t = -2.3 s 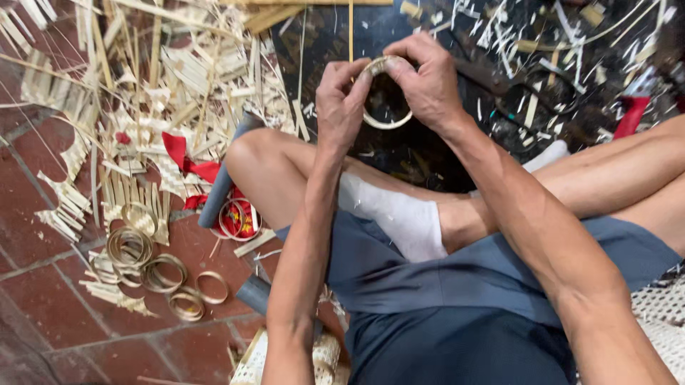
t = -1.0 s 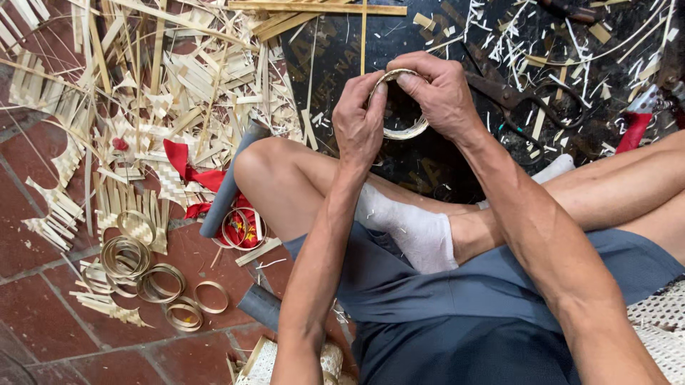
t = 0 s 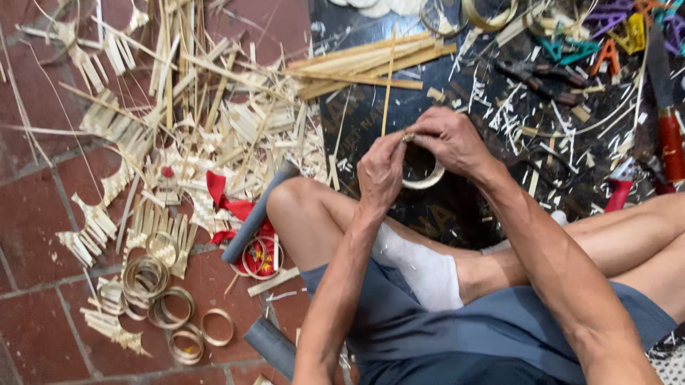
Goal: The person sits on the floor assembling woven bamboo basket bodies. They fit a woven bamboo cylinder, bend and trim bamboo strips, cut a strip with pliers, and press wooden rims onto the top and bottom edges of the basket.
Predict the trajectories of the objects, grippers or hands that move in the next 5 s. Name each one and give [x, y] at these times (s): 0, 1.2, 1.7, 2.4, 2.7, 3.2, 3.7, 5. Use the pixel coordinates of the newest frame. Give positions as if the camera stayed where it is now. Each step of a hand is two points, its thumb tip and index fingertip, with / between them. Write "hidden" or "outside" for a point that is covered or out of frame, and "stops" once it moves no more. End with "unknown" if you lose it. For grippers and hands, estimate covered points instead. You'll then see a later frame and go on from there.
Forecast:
woven bamboo cylinder: [420, 161] [427, 166] [423, 165] [422, 164] [423, 163] [422, 167] [423, 167] [435, 178]
round woven bamboo disc: [405, 4] hidden [422, 163] [421, 160] [422, 160] [421, 164] [422, 165] [434, 177]
left hand: [402, 144]/[403, 132] [401, 173]/[402, 158] [394, 162]/[395, 147] [401, 167]/[396, 146] [405, 170]/[397, 144] [409, 180]/[394, 152] [415, 180]/[396, 157] [407, 169]/[403, 149]

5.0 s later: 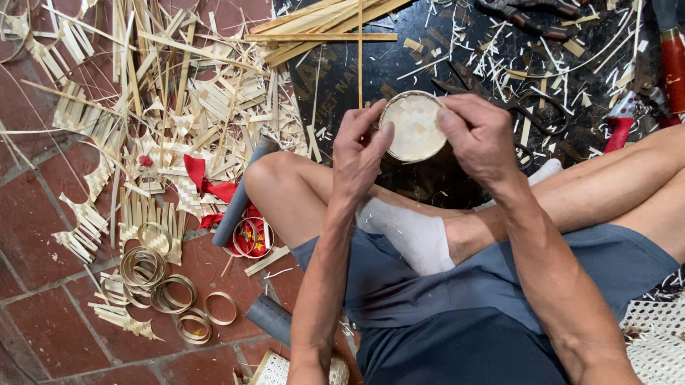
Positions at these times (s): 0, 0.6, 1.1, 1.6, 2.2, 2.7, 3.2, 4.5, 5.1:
narrow gray plastic pipe: [241, 194] [241, 194] [241, 194] [226, 190] [371, 132] [413, 174] [403, 164] [415, 230] [279, 209]
thin bamboo strip: [360, 50] [360, 50] [360, 50] [358, 40] [547, 156] [499, 202] [408, 196] [402, 244] [293, 221]
left hand: [388, 125]/[383, 103] [384, 126]/[380, 111] [306, 132]/[300, 127] [241, 196]/[222, 182] [357, 158]/[385, 139] [381, 183]/[425, 185] [382, 169]/[403, 168] [391, 228]/[420, 241] [255, 221]/[283, 219]
right hand: [444, 110]/[442, 106] [435, 99]/[435, 92] [432, 43]/[436, 41] [377, 7]/[379, 20] [541, 138]/[540, 145] [614, 144]/[606, 161] [449, 266]/[454, 242] [413, 242]/[414, 200] [323, 229]/[320, 217]

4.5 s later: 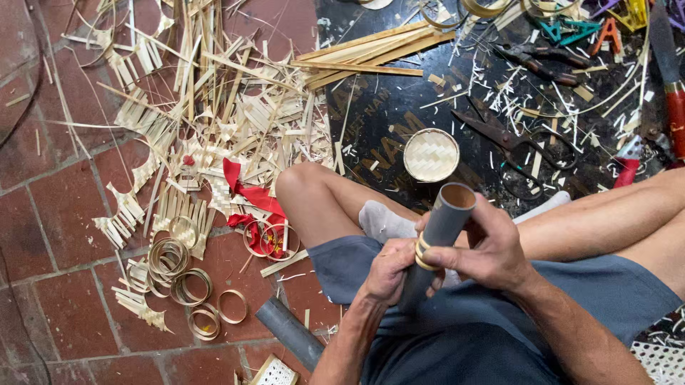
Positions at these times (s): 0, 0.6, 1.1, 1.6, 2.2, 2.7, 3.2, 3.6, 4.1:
narrow gray plastic pipe: [435, 244] [308, 215] [280, 173] [269, 174] stops
thin bamboo strip: [423, 255] [324, 224] [398, 193] [340, 205] [353, 172] [334, 189] [332, 204] [349, 250] [336, 213]
dark-handled pliers: [541, 61] [541, 61] [541, 61] [541, 61] [506, 101] [410, 213] [401, 239] [410, 236] [466, 195]
left hand: [411, 243]/[437, 259] [285, 223]/[309, 225] [281, 181]/[293, 169] [290, 241]/[299, 229] [372, 198]/[376, 193] [374, 212]/[375, 213] [369, 232]/[367, 239] [354, 196]/[345, 193] [283, 187]/[292, 170]
right hand: [432, 255]/[436, 217] [350, 234]/[348, 222] [407, 158]/[391, 158] [453, 114]/[457, 108] [518, 130]/[503, 124] [438, 231]/[432, 220] [431, 266]/[426, 263] [439, 255]/[431, 247] [482, 220]/[470, 203]

